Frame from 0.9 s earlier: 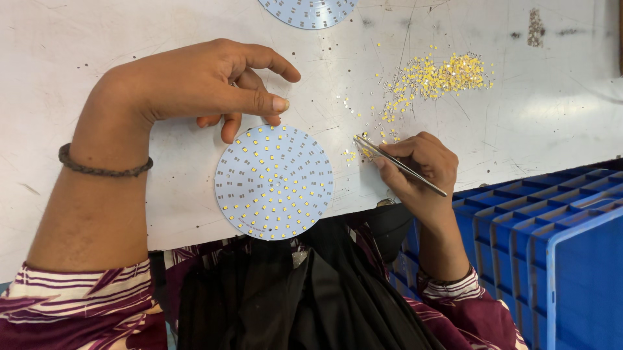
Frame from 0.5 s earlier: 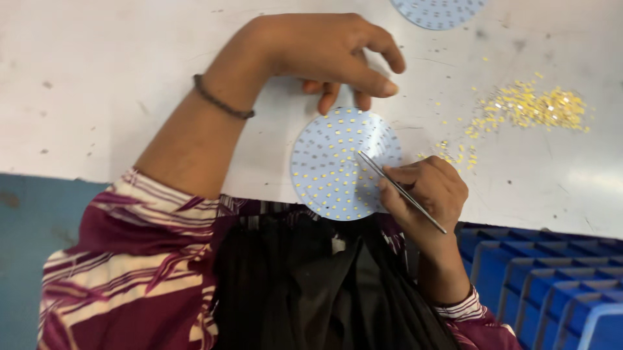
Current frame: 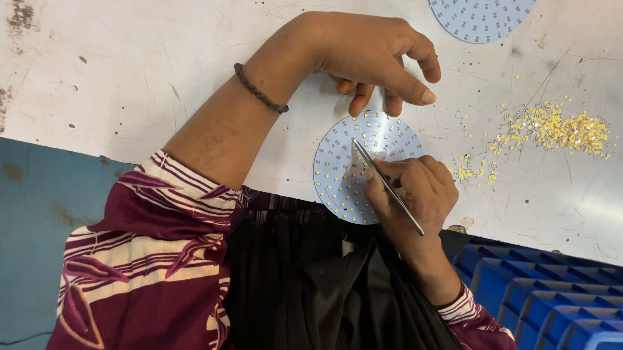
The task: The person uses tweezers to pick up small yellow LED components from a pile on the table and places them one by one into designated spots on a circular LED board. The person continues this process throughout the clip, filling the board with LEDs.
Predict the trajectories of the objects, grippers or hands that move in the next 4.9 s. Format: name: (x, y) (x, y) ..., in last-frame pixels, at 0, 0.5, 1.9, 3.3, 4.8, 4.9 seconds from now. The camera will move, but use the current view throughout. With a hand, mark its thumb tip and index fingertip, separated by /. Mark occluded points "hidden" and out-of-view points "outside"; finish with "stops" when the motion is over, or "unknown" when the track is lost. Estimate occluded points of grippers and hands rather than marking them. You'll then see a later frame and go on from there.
metal tweezers: (388, 187) (385, 189) (507, 223) (479, 222) (441, 230) (479, 234)
small yellow LED chip: hidden hidden hidden (446, 174) (394, 193) (390, 189)
left hand: (422, 104)/(425, 76) (422, 105)/(424, 76) (427, 116)/(431, 81) (419, 105)/(426, 82) (411, 99)/(419, 77) (416, 97)/(424, 77)
right hand: (368, 171)/(380, 171) (367, 172)/(378, 172) (498, 203)/(498, 209) (459, 200)/(474, 204) (420, 218)/(433, 215) (443, 209)/(456, 208)

